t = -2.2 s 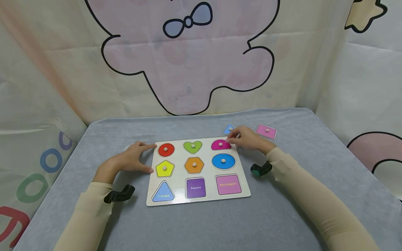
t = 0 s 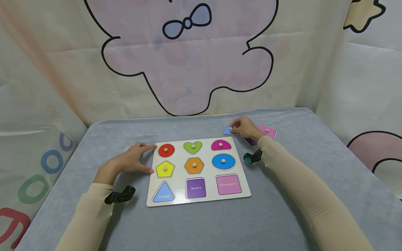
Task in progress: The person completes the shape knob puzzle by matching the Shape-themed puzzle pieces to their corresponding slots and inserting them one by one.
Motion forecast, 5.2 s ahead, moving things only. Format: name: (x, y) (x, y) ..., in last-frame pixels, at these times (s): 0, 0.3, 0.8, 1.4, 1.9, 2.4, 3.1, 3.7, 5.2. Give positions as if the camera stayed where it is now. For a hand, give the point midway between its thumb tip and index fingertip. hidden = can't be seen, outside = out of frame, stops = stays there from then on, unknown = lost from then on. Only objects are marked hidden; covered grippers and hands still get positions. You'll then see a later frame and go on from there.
light blue triangle puzzle piece: (229, 130) (228, 129) (222, 126) (221, 127) (214, 132) (208, 139) (197, 151) (190, 160) (166, 190)
right hand: (234, 129) (233, 128) (226, 125) (224, 126) (217, 132) (211, 138) (199, 152) (192, 161) (168, 189)

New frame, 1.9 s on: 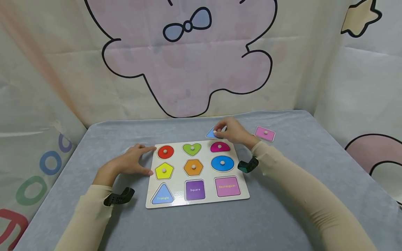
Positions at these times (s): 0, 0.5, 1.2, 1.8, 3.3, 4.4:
light blue triangle puzzle piece: (214, 134) (207, 141) (196, 153) (190, 162) (166, 191) (161, 195)
right hand: (216, 133) (210, 140) (199, 153) (192, 162) (167, 190) (162, 195)

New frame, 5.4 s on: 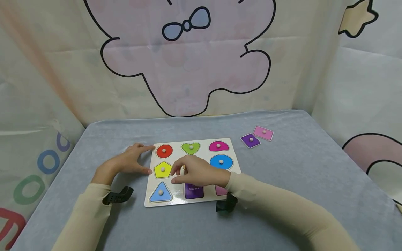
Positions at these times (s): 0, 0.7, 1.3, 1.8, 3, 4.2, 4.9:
purple square puzzle piece: (251, 141) (251, 141) (251, 141) (251, 141) (252, 141) (243, 137) (234, 137)
right hand: (173, 180) (195, 160) (228, 128) (245, 129) (255, 140) (245, 137) (236, 138)

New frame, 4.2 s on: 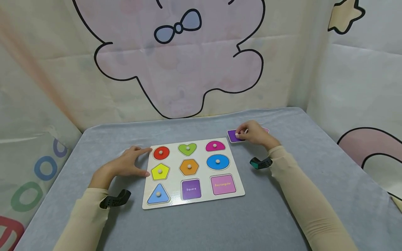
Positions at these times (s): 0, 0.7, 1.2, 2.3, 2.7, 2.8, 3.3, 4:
purple square puzzle piece: (237, 136) (227, 136) (216, 146) (197, 169) (196, 173) (195, 174) (193, 183) (192, 186)
right hand: (240, 136) (231, 138) (219, 147) (200, 171) (198, 174) (198, 176) (195, 183) (193, 188)

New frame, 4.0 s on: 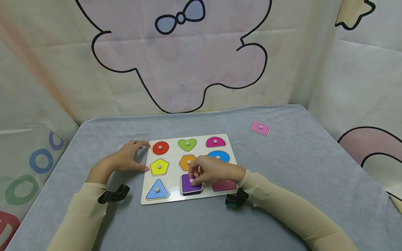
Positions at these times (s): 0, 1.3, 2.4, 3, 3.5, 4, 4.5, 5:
right hand: (194, 185) (192, 187) (203, 156) (217, 139) (228, 131) (238, 128) (246, 125) (253, 121)

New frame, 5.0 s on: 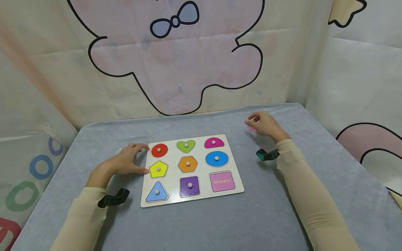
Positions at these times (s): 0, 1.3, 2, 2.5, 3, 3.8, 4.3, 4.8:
pink rectangle puzzle piece: (253, 129) (255, 127) (253, 125) (248, 123) (250, 126) (249, 131) (245, 134) (240, 140)
right hand: (250, 121) (262, 127) (259, 124) (255, 123) (257, 126) (255, 131) (251, 137) (246, 142)

